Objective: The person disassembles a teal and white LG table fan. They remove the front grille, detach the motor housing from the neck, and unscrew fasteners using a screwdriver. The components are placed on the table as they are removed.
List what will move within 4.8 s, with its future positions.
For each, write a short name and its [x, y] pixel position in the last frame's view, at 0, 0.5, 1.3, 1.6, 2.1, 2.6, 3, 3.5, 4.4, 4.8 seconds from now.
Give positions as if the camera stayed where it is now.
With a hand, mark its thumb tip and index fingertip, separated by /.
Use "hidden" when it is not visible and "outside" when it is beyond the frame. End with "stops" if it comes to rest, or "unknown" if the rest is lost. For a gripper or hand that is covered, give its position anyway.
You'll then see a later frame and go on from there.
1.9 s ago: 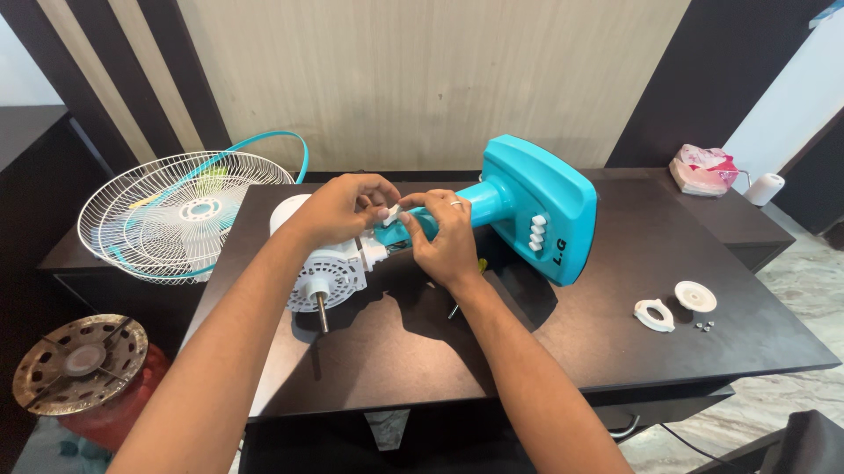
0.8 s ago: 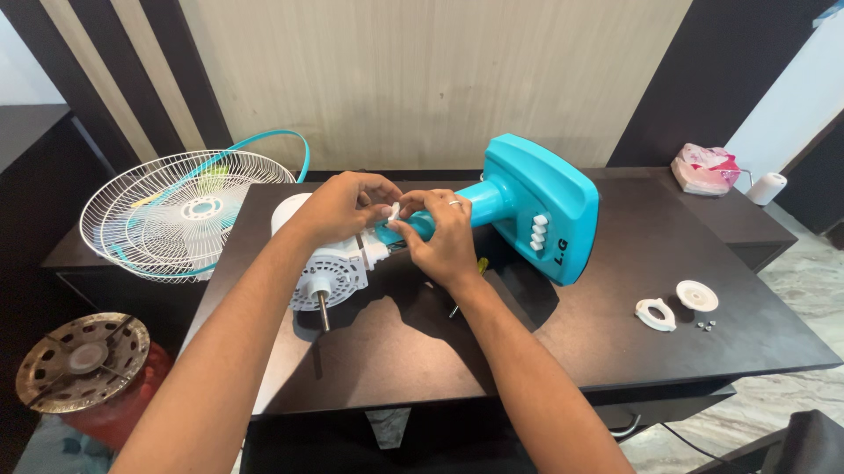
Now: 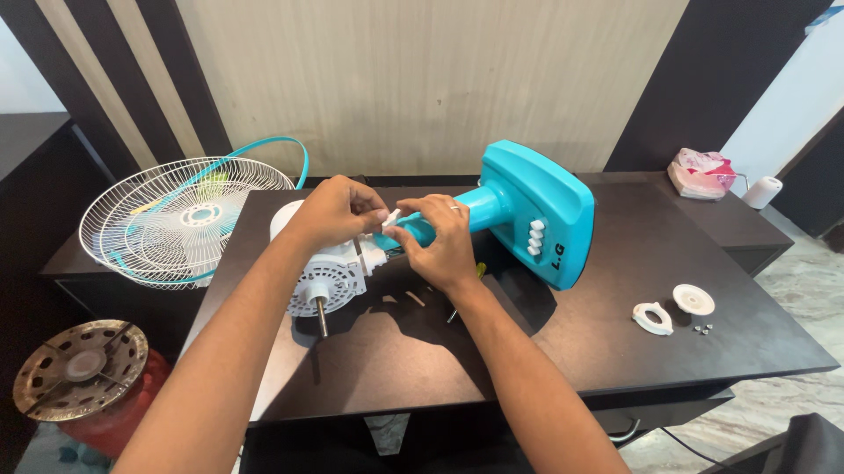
left hand: [384, 216]/[384, 217] [392, 222]/[385, 206] [389, 219]/[390, 207] [387, 216]/[388, 210] [390, 218]/[391, 195] [391, 220]/[385, 208] [386, 215]/[388, 207] [374, 215]/[387, 211] stops
right hand: [386, 232]/[400, 208] [388, 225]/[403, 202] [392, 227]/[405, 198] [402, 223]/[401, 215] [392, 228]/[397, 212] [403, 221]/[403, 213] [386, 234]/[395, 215] [400, 221]/[399, 211] [404, 221]/[401, 213] [388, 230]/[395, 214]

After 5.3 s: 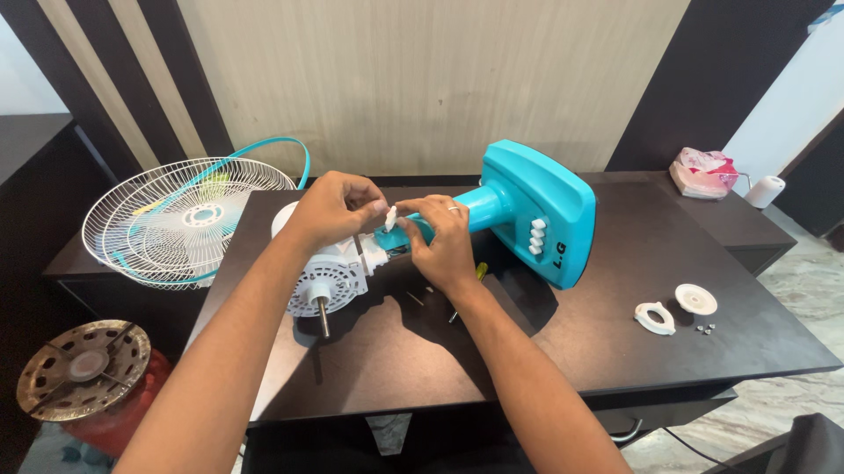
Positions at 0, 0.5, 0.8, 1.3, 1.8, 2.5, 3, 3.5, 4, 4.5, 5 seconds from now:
left hand: [382, 206]/[382, 212] [382, 229]/[388, 200] [384, 230]/[385, 224] [386, 228]/[380, 222] [385, 228]/[381, 220] [389, 227]/[383, 219] [380, 225]/[382, 217] [375, 227]/[382, 217] [378, 224]/[381, 218] stops

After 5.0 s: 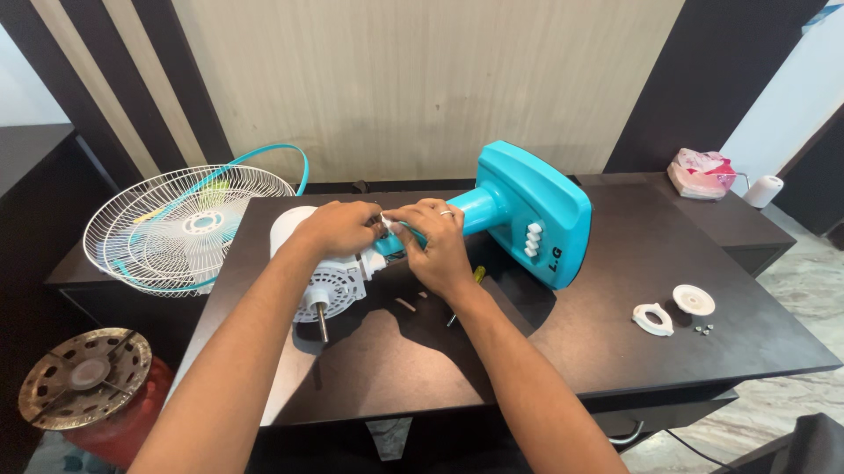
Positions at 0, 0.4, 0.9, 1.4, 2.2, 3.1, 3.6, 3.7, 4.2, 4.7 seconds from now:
white wing knob bolt: [386, 222] [384, 224] [385, 227] [395, 211] [451, 198] [652, 276] stops
round white blade cap: [694, 300] [694, 300] [694, 300] [694, 300] [694, 300] [694, 298] [694, 297] [703, 299] [714, 300] [714, 300]
left hand: [380, 231]/[380, 223] [373, 234]/[380, 224] [374, 235]/[380, 226] [382, 232]/[382, 228] [400, 235]/[384, 232] [398, 234]/[381, 233] [397, 233]/[382, 231] [397, 233]/[382, 232] [397, 232]/[381, 232] [382, 227]/[382, 229]
right hand: [392, 228]/[387, 214] [396, 228]/[388, 216] [381, 242]/[384, 221] [403, 219]/[398, 205] [446, 203]/[455, 187] [649, 277]/[656, 268] [668, 303]/[680, 286] [675, 305]/[683, 285] [667, 312]/[671, 288] [656, 307]/[654, 286]

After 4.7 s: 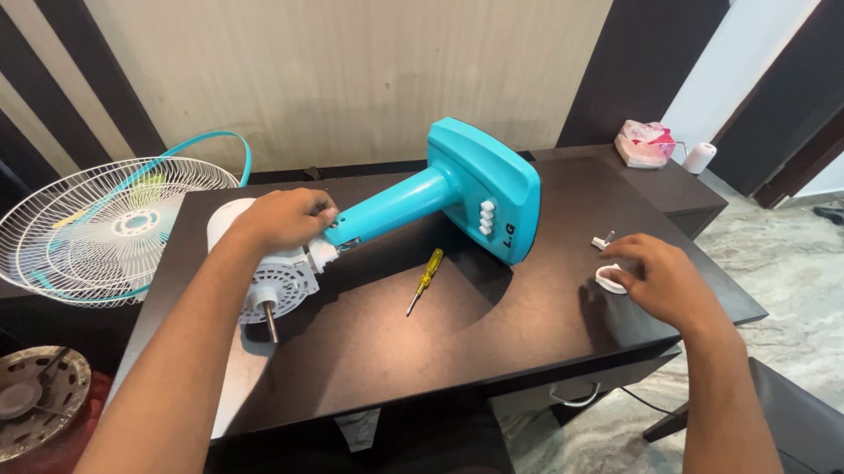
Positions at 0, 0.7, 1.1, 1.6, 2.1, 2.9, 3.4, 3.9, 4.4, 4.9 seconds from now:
teal and white table fan body: [400, 204] [393, 206] [391, 204] [390, 204] [391, 207] [394, 206] [394, 216] [397, 214] [389, 224] [389, 211]
left hand: [331, 215]/[332, 217] [243, 161]/[240, 151] [232, 237]/[217, 207] [203, 223]/[229, 210] [211, 217]/[244, 211] [242, 236]/[266, 240] [238, 236]/[266, 246] [252, 246]/[267, 239] [162, 196]/[234, 227] [164, 188]/[252, 231]
right hand: [603, 274]/[600, 254] [352, 259]/[326, 210] [361, 241]/[327, 214] [366, 236]/[342, 208] [369, 238]/[350, 206] [364, 244]/[358, 192] [357, 258]/[356, 209] [357, 248]/[357, 195] [351, 256]/[349, 204] [346, 239]/[346, 188]

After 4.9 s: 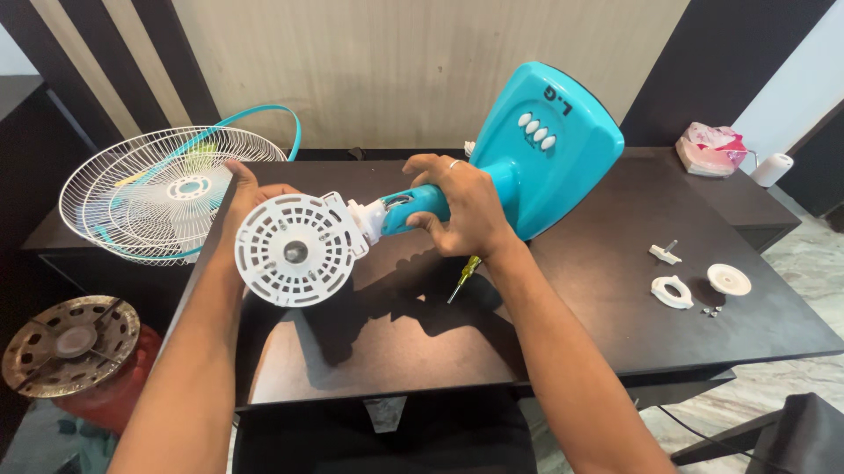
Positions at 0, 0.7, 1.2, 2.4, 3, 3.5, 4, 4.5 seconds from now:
teal and white table fan body: [450, 198] [446, 175] [449, 171] [445, 170] [444, 179] stops
left hand: [230, 156]/[308, 206] [235, 158]/[308, 176] [279, 191]/[282, 172] [297, 244]/[295, 192] [298, 252]/[295, 186] [333, 249]/[307, 167] [322, 249]/[294, 173] [333, 247]/[307, 169]
right hand: [404, 222]/[411, 170] [403, 189]/[404, 163] [404, 175]/[410, 152] [393, 206]/[404, 164] [377, 214]/[375, 168] [367, 203]/[373, 170] stops

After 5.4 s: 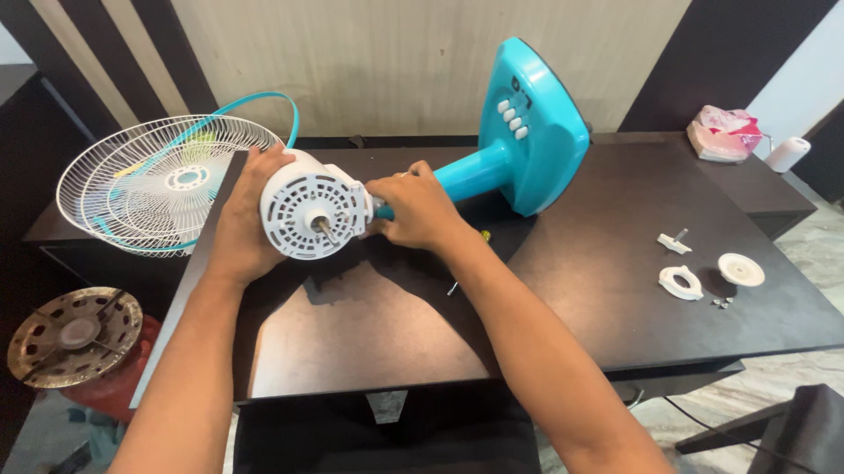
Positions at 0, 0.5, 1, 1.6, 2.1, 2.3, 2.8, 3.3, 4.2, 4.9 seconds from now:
teal and white table fan body: [438, 186] [440, 182] [440, 179] [430, 178] [425, 176] [431, 185] [430, 183] [433, 181] [417, 175] [454, 158]
left hand: [313, 232]/[290, 158] [241, 174]/[281, 186] [276, 183]/[278, 147] [268, 189]/[276, 149] [262, 187]/[277, 156] [264, 198]/[267, 150] [260, 209]/[241, 135] [254, 207]/[254, 146] [239, 175]/[273, 177] [297, 212]/[280, 131]
right hand: [370, 234]/[371, 203] [373, 224]/[363, 201] [365, 218]/[357, 203] [359, 220]/[345, 209] [354, 221]/[341, 210] [366, 237]/[351, 208] [366, 232]/[350, 202] [366, 231]/[350, 200] [354, 228]/[333, 194] [396, 194]/[377, 141]

